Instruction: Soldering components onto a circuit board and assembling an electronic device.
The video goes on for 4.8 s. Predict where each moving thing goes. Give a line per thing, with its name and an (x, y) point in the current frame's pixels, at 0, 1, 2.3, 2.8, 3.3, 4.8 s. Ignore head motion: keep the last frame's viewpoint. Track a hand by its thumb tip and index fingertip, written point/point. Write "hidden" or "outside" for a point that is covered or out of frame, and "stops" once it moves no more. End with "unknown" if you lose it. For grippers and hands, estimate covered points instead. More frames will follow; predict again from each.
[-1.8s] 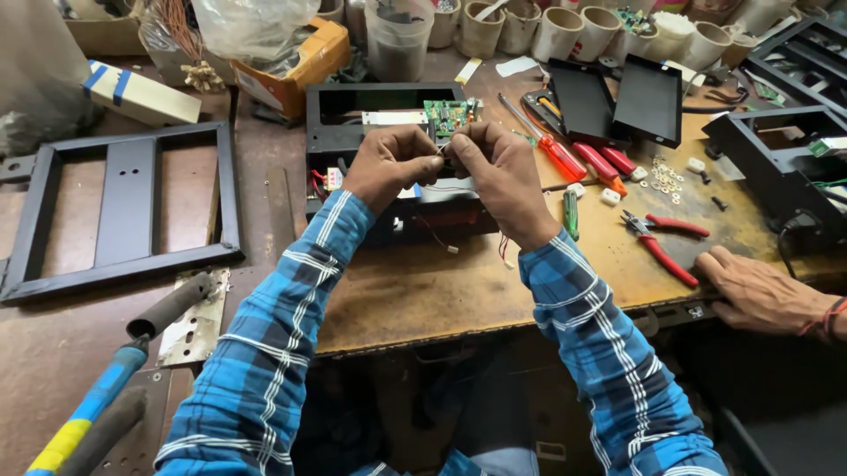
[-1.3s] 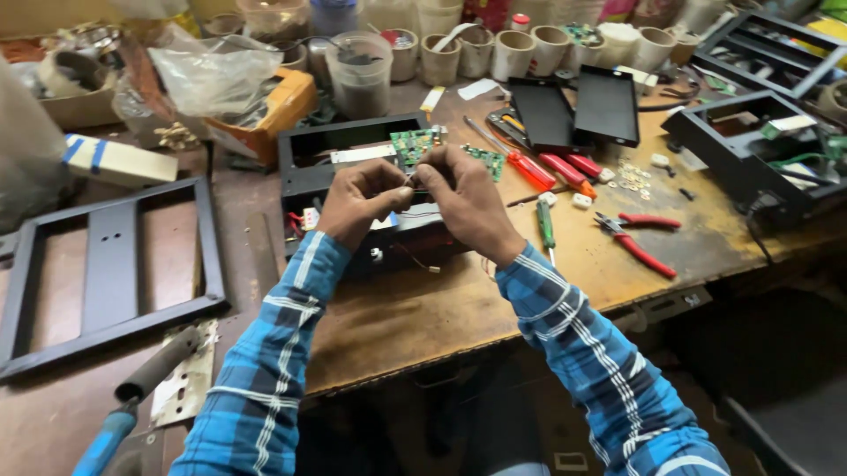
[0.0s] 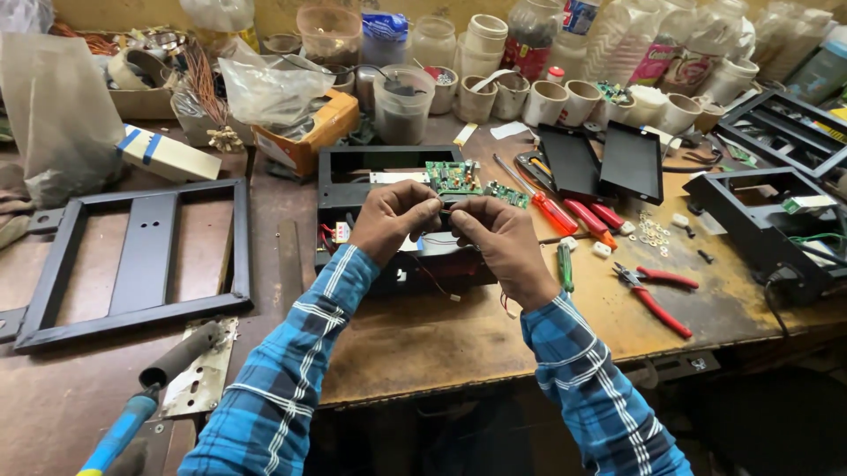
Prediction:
blue soldering iron: hidden hidden outside hidden hidden (608, 298)
green circuit board with attached wires: (451, 176) (451, 176) (451, 176) (451, 176) (451, 176) (455, 193)
black cable with thin wire ends: (443, 212) (441, 223) (427, 205) (420, 216) (436, 204) (438, 212)
left hand: (433, 204)/(436, 207) (433, 208)/(432, 207) (426, 196)/(424, 194) (422, 203)/(418, 204) (438, 184)/(434, 187) (446, 198)/(439, 190)
right hand: (458, 215)/(451, 211) (452, 229)/(448, 227) outside unknown

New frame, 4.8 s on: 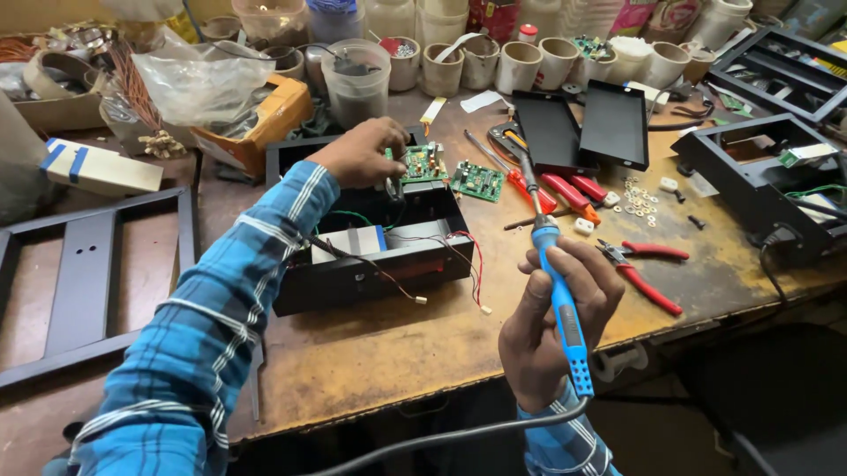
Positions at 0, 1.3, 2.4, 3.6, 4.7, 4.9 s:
blue soldering iron: (556, 280) (563, 253) (567, 248) (595, 271) (603, 277) (608, 277)
green circuit board with attached wires: (418, 164) (428, 162) (426, 165) (459, 173) (422, 166) (422, 166)
black cable with thin wire ends: (394, 188) (418, 191) (417, 195) hidden hidden hidden
left hand: (401, 172)/(394, 162) (425, 176)/(421, 164) (424, 169)/(417, 158) (454, 140)/(459, 153) (408, 158)/(393, 154) (403, 156)/(385, 143)
right hand: (535, 272)/(557, 250) (543, 251)/(560, 231) (547, 250)/(557, 229) (571, 265)/(593, 248) (580, 274)/(595, 256) (589, 277)/(605, 259)

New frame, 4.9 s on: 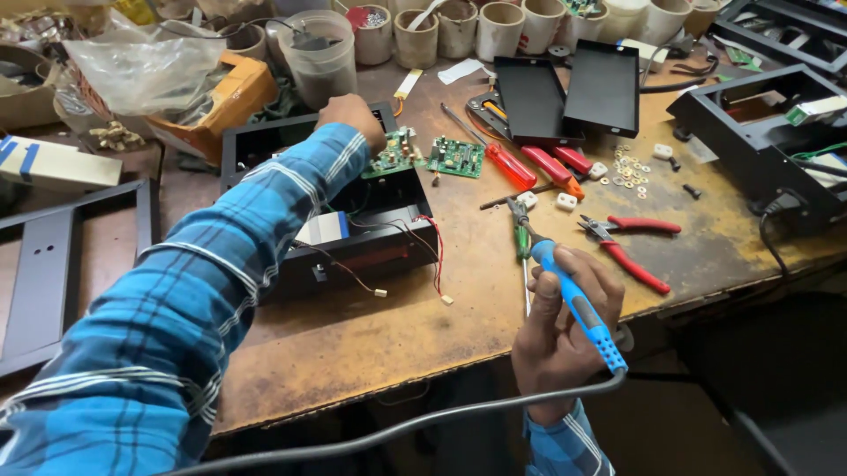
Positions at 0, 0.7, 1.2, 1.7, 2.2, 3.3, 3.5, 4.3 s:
blue soldering iron: (561, 280) (525, 306) (510, 323) (494, 326) (496, 325) (514, 328) stops
left hand: (370, 143)/(352, 129) (281, 84)/(328, 104) (326, 139)/(337, 137) (329, 156)/(339, 154) (296, 140)/(303, 135) (332, 133)/(343, 120) (333, 143)/(347, 133) (354, 170)/(363, 180)
right hand: (544, 278)/(565, 256) (507, 294)/(526, 276) (491, 308)/(509, 292) (474, 312)/(493, 296) (478, 314)/(496, 298) (493, 317)/(516, 301) stops

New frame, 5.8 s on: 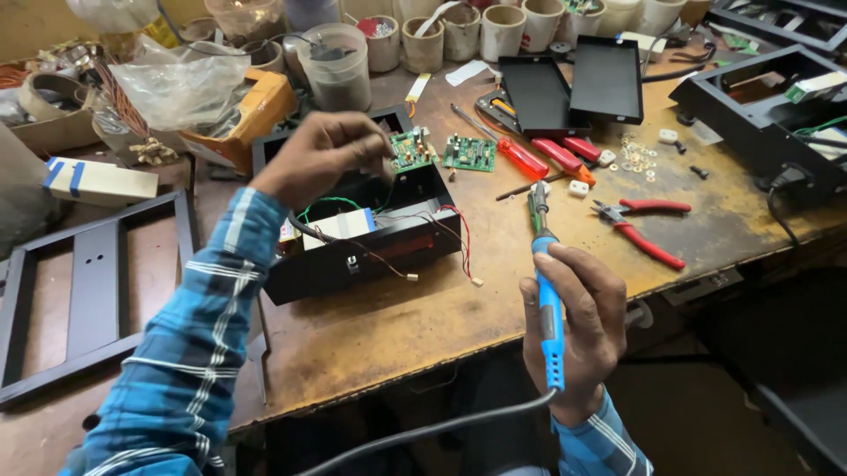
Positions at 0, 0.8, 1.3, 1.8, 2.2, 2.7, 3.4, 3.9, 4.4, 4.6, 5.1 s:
blue soldering iron: (547, 280) (535, 257) (478, 236) (470, 224) (464, 218) (452, 209) stops
right hand: (523, 277)/(547, 259) (518, 257)/(534, 230) (469, 235)/(481, 219) (461, 222)/(472, 207) (456, 219)/(465, 202) (445, 207)/(452, 192) stops

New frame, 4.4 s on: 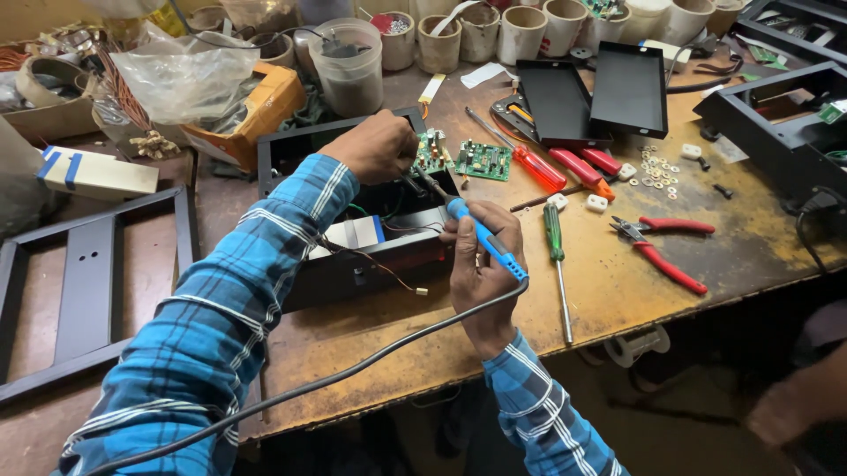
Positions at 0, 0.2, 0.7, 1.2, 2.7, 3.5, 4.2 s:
blue soldering iron: (471, 225) (470, 225) (472, 226) (491, 244) (487, 243) (472, 229) (468, 228)
right hand: (464, 222)/(470, 208) (463, 224)/(469, 209) (463, 224)/(472, 209) (482, 242)/(492, 225) (480, 244)/(489, 225) (466, 229)/(473, 211) (462, 226)/(468, 210)

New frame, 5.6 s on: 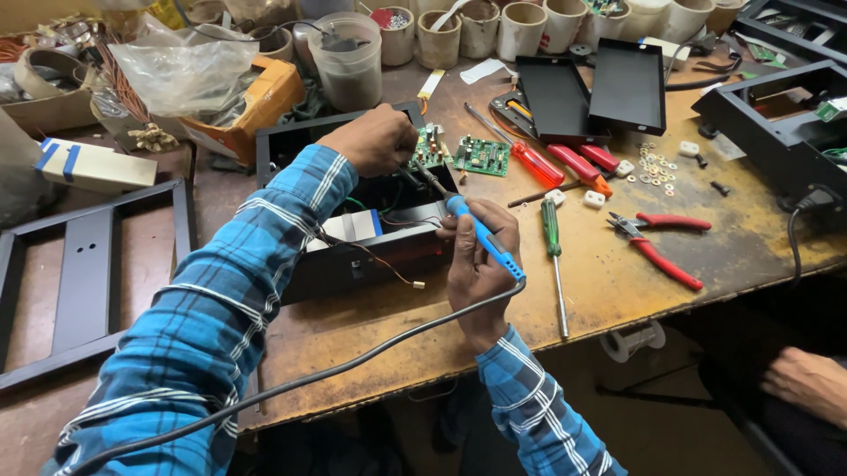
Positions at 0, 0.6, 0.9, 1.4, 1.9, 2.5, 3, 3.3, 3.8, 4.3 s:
blue soldering iron: (470, 222) (479, 226) (479, 227) (479, 227) (485, 226) (501, 251) (534, 264) (525, 215) (492, 174) (474, 190)
green circuit board with attached wires: (427, 145) (427, 145) (427, 145) (427, 145) (427, 145) (427, 145) (427, 145) (424, 143) (421, 110) (355, 182)
black cable with thin wire ends: (413, 178) (411, 178) (411, 177) (412, 176) (414, 179) (411, 175) (408, 171) (415, 174) (413, 145) (306, 224)
left hand: (401, 154)/(404, 156) (401, 151)/(400, 154) (401, 152)/(405, 152) (401, 152)/(406, 151) (403, 151)/(406, 151) (383, 115)/(392, 125) (408, 142)/(405, 134) (413, 151)/(414, 146) (407, 118)/(408, 120) (343, 194)/(341, 182)
right hand: (464, 221)/(471, 206) (472, 225)/(482, 211) (472, 224)/(481, 210) (472, 224)/(481, 209) (479, 222)/(490, 207) (490, 250)/(503, 222) (524, 254)/(538, 230) (519, 201)/(522, 188) (483, 161)/(487, 150) (457, 178)/(473, 159)

